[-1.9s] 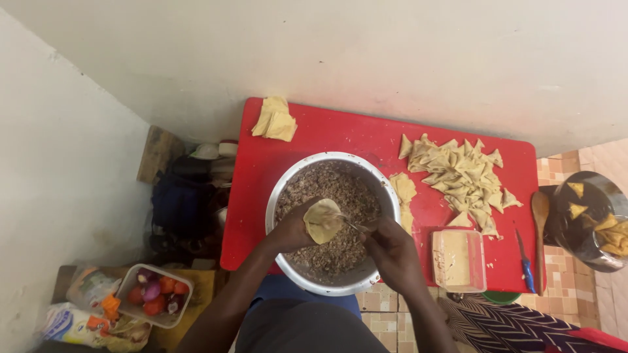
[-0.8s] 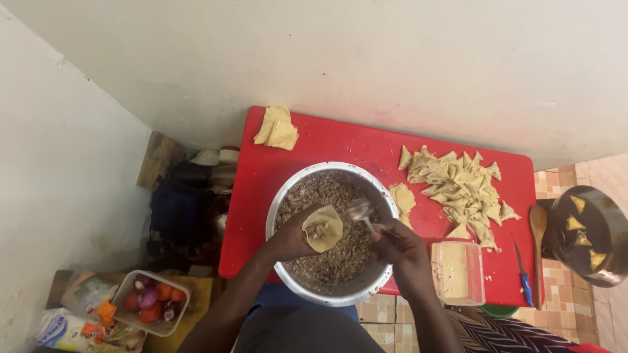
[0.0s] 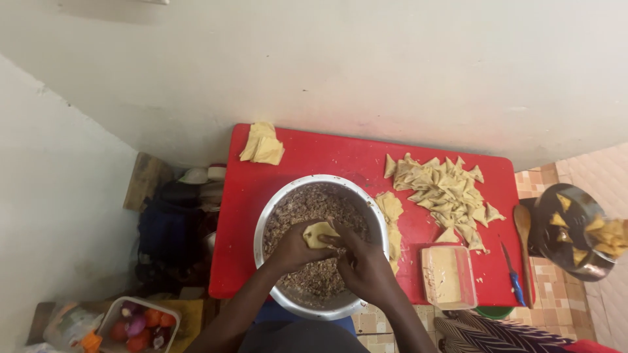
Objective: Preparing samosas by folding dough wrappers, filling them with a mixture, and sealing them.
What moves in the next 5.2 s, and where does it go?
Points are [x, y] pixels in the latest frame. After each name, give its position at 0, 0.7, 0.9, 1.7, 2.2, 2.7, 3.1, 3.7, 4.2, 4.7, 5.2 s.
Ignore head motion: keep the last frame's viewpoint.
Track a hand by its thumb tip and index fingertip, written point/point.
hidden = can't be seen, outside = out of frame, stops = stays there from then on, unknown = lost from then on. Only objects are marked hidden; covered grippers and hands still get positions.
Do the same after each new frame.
samosa dough wrapper: [320, 235] [337, 253] [339, 253] [373, 246] [381, 232] [386, 245] [402, 254] [411, 248] [375, 168] [383, 174] [383, 174]
left hand: [335, 251]/[332, 225] [349, 275]/[355, 260] [350, 275]/[355, 263] [378, 254]/[378, 241] [385, 238]/[378, 226] [385, 252]/[388, 239] [403, 263]/[404, 240] [418, 254]/[410, 253] [400, 190]/[384, 175] [390, 217]/[383, 210] [407, 263]/[403, 250]
right hand: [345, 259]/[333, 221] [348, 246]/[353, 217] [350, 245]/[348, 229] [377, 258]/[387, 245] [446, 294]/[442, 275] [479, 282]/[485, 269] [416, 284]/[421, 256] [414, 264]/[425, 247] [404, 263]/[404, 252] [374, 249]/[382, 236] [429, 236]/[443, 229]

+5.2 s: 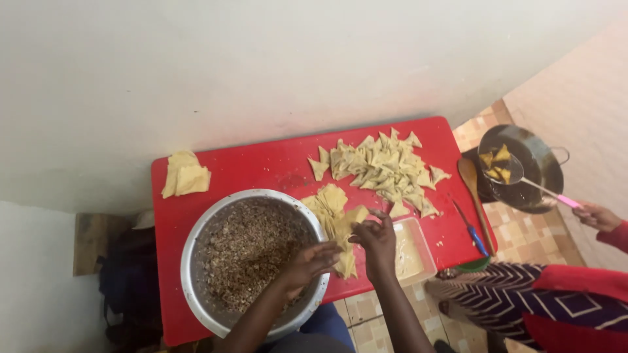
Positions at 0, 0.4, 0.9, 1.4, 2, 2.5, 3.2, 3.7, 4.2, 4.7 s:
metal spoon: hidden hidden hidden hidden hidden hidden [269, 293] [263, 258] [265, 272] [268, 287]
samosa dough wrapper: [350, 222] [315, 242] [270, 254] [254, 274] [193, 272] [181, 276] [206, 270] [238, 264] [246, 274] [238, 260]
left hand: [337, 258]/[339, 243] [307, 245]/[304, 228] [264, 261]/[256, 248] [263, 288]/[259, 244] [208, 291]/[194, 251] [198, 299]/[178, 258] [212, 286]/[199, 252] [250, 282]/[237, 243] [265, 298]/[260, 262] [259, 274]/[261, 258]
right hand: [354, 224]/[368, 212] [327, 241]/[335, 223] [280, 253]/[287, 234] [257, 253]/[259, 239] [264, 265]/[267, 263] [276, 261]/[283, 260] [288, 293]/[284, 295] [272, 278]/[273, 282] [248, 257]/[254, 239] [258, 276]/[240, 245]

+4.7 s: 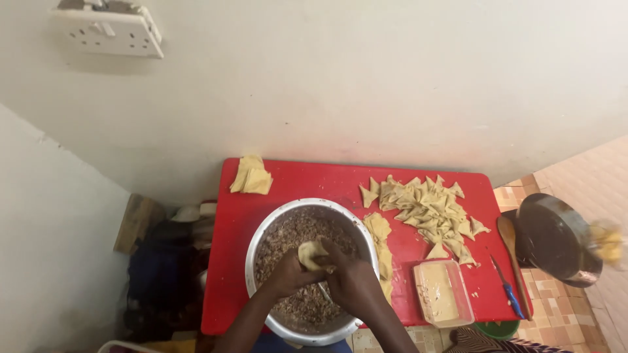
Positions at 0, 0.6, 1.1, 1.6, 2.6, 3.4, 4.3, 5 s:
samosa dough wrapper: [313, 255] [335, 262] [374, 254] [374, 244] [384, 247] [423, 191] hidden hidden
left hand: [328, 273]/[329, 259] [341, 281]/[351, 262] [377, 259]/[377, 252] [378, 250]/[373, 238] [379, 247]/[376, 242] [442, 202]/[424, 205] [346, 252]/[345, 251] [359, 242]/[357, 239]
right hand: [331, 273]/[322, 241] [342, 273]/[336, 256] [379, 263]/[382, 249] [445, 312]/[441, 286] [392, 267]/[397, 266] [477, 294]/[482, 286] [368, 251]/[369, 237] [386, 250]/[397, 232]

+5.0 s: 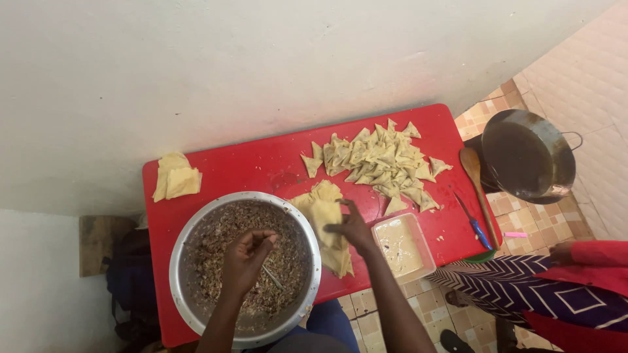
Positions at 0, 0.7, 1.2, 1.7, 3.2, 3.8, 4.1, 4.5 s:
samosa dough wrapper: [327, 216] [331, 217] [325, 219] [323, 213] [332, 223] [304, 219] [277, 248] [237, 251]
left hand: [273, 239]/[274, 236] [257, 253]/[259, 247] [245, 274]/[249, 269] [238, 279]/[243, 275] [312, 271]/[315, 264] [309, 232]/[308, 211] [276, 262]/[272, 227] [240, 266]/[235, 251]
right hand: [325, 228]/[338, 202] [337, 229]/[344, 214] [321, 243]/[323, 218] [323, 236]/[314, 215] [343, 220]/[341, 210] [315, 222]/[312, 211] [292, 238]/[293, 216] [240, 261]/[240, 245]

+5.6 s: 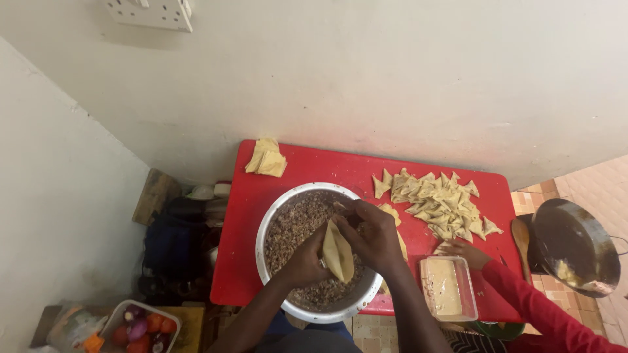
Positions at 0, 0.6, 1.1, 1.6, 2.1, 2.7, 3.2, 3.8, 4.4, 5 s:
metal spoon: hidden hidden [321, 253] [335, 259] [326, 246] [318, 240] [319, 291] [343, 234] [337, 245] [331, 257]
samosa dough wrapper: [338, 252] [324, 242] [295, 232] [275, 230] [266, 233] [271, 224] [277, 226] [324, 234] [320, 245] [322, 227]
left hand: [348, 275]/[341, 215] [333, 266]/[331, 216] [296, 262]/[297, 208] [275, 254]/[270, 211] [275, 252]/[264, 212] [263, 239]/[278, 207] [280, 244]/[279, 205] [328, 259]/[327, 212] [325, 275]/[328, 220] [339, 254]/[336, 235]
right hand: [336, 221]/[339, 206] [326, 211]/[333, 204] [324, 258]/[329, 259] [351, 260]/[355, 259] [339, 252]/[334, 249] [323, 251]/[325, 255] [335, 291]/[323, 290] [351, 244]/[355, 253] [340, 247]/[348, 214] [344, 235]/[339, 236]

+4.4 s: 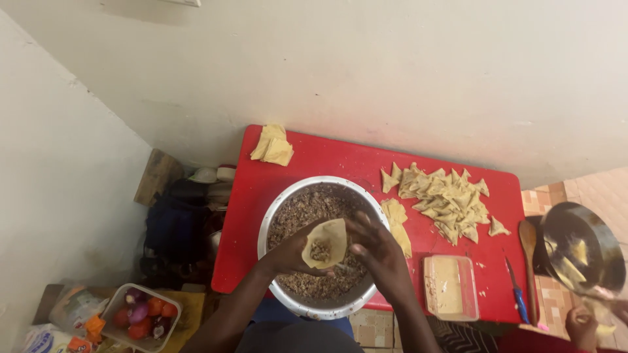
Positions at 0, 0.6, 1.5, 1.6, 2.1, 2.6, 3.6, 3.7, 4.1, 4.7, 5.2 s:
metal spoon: [341, 244] [333, 254] stops
samosa dough wrapper: [325, 244] [329, 227] [349, 245] [352, 244] [384, 235] [419, 223] [402, 221] [398, 221] [418, 241] [433, 166] [433, 162]
left hand: [329, 276]/[334, 218] [344, 254]/[342, 235] [363, 270]/[374, 249] [364, 268]/[383, 242] [387, 234]/[386, 226] [422, 227]/[423, 220] [396, 222]/[393, 223] [397, 218]/[396, 214] [417, 245]/[411, 225] [448, 179]/[440, 183] [445, 164]/[432, 155]
right hand: [346, 249]/[356, 214] [352, 238]/[347, 238] [361, 251]/[356, 234] [371, 257]/[363, 236] [450, 256]/[455, 245] [438, 301]/[435, 296] [406, 242]/[412, 236] [409, 243]/[417, 246] [427, 254]/[440, 239] [483, 276]/[489, 271] [437, 285]/[439, 277]

